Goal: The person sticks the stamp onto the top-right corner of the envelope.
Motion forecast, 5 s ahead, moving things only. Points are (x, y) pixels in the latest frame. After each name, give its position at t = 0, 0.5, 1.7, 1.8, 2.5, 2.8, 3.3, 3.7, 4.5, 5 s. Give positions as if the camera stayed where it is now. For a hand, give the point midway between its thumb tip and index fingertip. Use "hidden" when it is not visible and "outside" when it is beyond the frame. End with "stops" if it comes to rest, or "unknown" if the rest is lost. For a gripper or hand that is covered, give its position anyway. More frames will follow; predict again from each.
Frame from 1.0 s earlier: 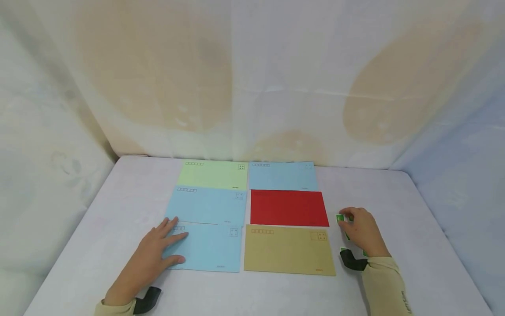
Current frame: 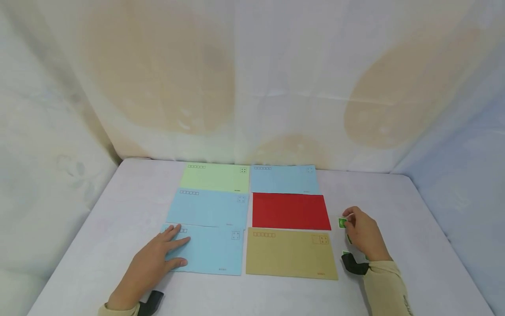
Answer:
green postage stamp: (342, 223) (342, 223) (338, 219) (336, 218) (330, 215) (326, 217) (318, 216) (311, 218) (280, 217) (265, 218)
right hand: (350, 220) (350, 221) (343, 216) (342, 215) (336, 212) (333, 213) (325, 214) (317, 216) (285, 215) (269, 216)

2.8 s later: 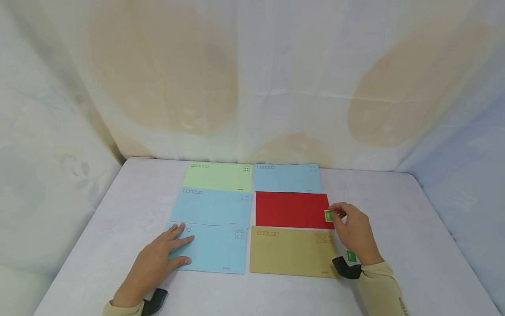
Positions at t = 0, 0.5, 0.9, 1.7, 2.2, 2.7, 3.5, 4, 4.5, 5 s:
green postage stamp: (329, 216) (322, 215) (314, 217) (283, 216) (269, 217) (257, 220) (243, 223) (235, 224) (231, 227) (230, 230)
right hand: (336, 212) (328, 213) (320, 215) (288, 214) (273, 215) (261, 217) (247, 220) (240, 221) (235, 222) (235, 225)

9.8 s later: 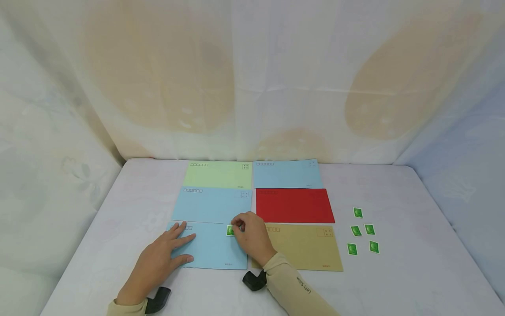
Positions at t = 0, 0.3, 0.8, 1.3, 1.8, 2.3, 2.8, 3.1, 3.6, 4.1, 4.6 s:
left hand: (196, 248) (196, 249) (196, 249) (197, 250) (200, 247) (210, 241) (228, 240) (236, 239) (258, 238) (277, 239) (283, 244)
right hand: (235, 226) (235, 224) (235, 222) (241, 218) (263, 216) (288, 214) (313, 214) (327, 216) (342, 219) (357, 222) (362, 231)

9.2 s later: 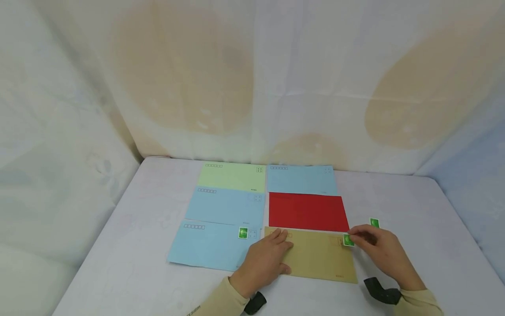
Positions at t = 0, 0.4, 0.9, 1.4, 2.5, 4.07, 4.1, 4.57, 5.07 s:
green postage stamp: (348, 240) (343, 238) (338, 237) (337, 237) (334, 240) stops
right hand: (354, 238) (347, 234) (343, 234) (342, 233) (339, 237) stops

